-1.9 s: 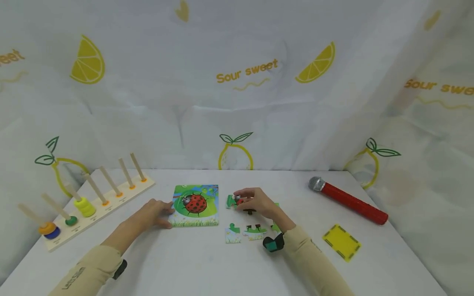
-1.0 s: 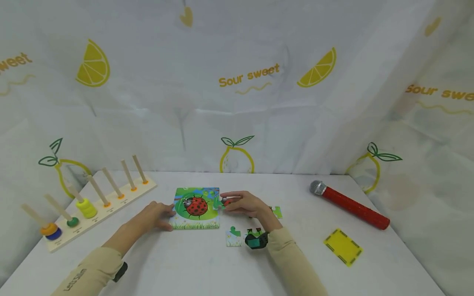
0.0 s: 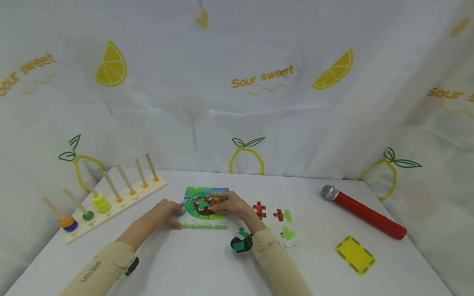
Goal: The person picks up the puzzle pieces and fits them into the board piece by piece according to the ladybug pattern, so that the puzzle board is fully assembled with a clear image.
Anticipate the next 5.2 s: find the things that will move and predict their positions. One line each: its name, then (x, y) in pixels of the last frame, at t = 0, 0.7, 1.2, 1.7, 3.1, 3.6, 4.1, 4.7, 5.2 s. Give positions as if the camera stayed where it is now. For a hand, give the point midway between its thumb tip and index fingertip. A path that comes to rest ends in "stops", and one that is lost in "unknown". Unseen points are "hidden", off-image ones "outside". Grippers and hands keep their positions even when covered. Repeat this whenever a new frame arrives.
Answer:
green puzzle piece with ladybug head: (205, 203) (204, 205) (203, 205) (203, 205) (193, 204) stops
right hand: (215, 201) (212, 210) (213, 205) (211, 207) (201, 206) (202, 207) (201, 207) (202, 204) (201, 202)

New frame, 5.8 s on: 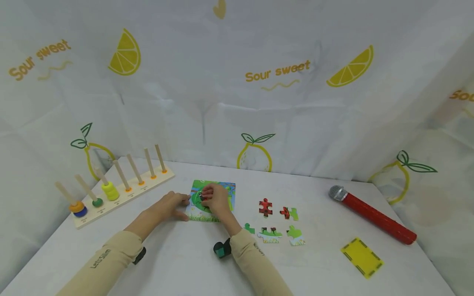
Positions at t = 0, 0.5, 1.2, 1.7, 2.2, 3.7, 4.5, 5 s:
right hand: (207, 199) (206, 201) (206, 199) (209, 200) (208, 200) (209, 197) (248, 190) (281, 193)

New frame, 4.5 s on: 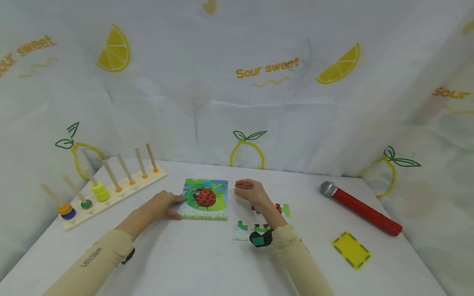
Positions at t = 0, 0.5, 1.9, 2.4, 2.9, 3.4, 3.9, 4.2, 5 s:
red spotted puzzle piece: (256, 209) (256, 209) (256, 209) (256, 209) (256, 209) (259, 205) (257, 203) (257, 204) (250, 199)
right hand: (241, 187) (273, 190) (267, 204) (267, 205) (269, 204) (268, 204) (266, 204) (266, 204) (261, 199)

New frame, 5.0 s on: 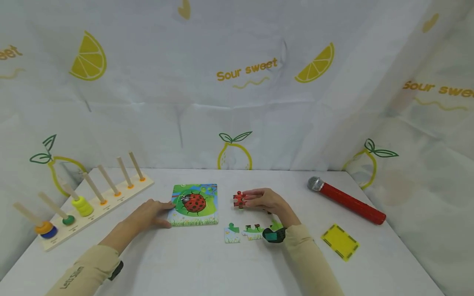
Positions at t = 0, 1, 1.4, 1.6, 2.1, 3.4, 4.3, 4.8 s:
red spotted puzzle piece: (240, 200) (212, 200) (203, 199) (199, 200) (195, 200) stops
right hand: (251, 199) (223, 198) (215, 198) (211, 198) (204, 200) stops

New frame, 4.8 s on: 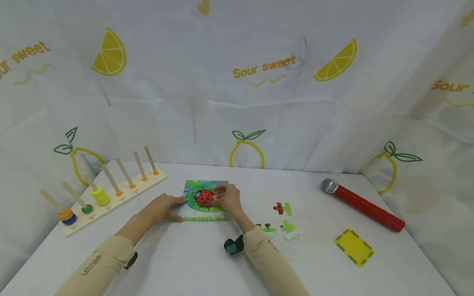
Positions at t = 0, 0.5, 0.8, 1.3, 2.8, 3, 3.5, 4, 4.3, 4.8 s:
right hand: (218, 198) (217, 199) (216, 199) (228, 192) (282, 192) (288, 193) (296, 202) (293, 209) (294, 208) (299, 205)

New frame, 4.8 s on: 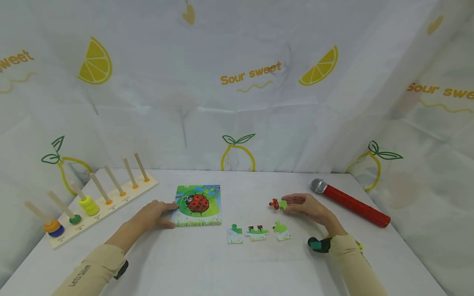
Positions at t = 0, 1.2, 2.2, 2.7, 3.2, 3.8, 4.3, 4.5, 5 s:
red and lime puzzle piece: (278, 204) (251, 202) (225, 200) (215, 201) (211, 202) stops
right hand: (290, 205) (264, 203) (237, 199) (226, 200) (222, 201) stops

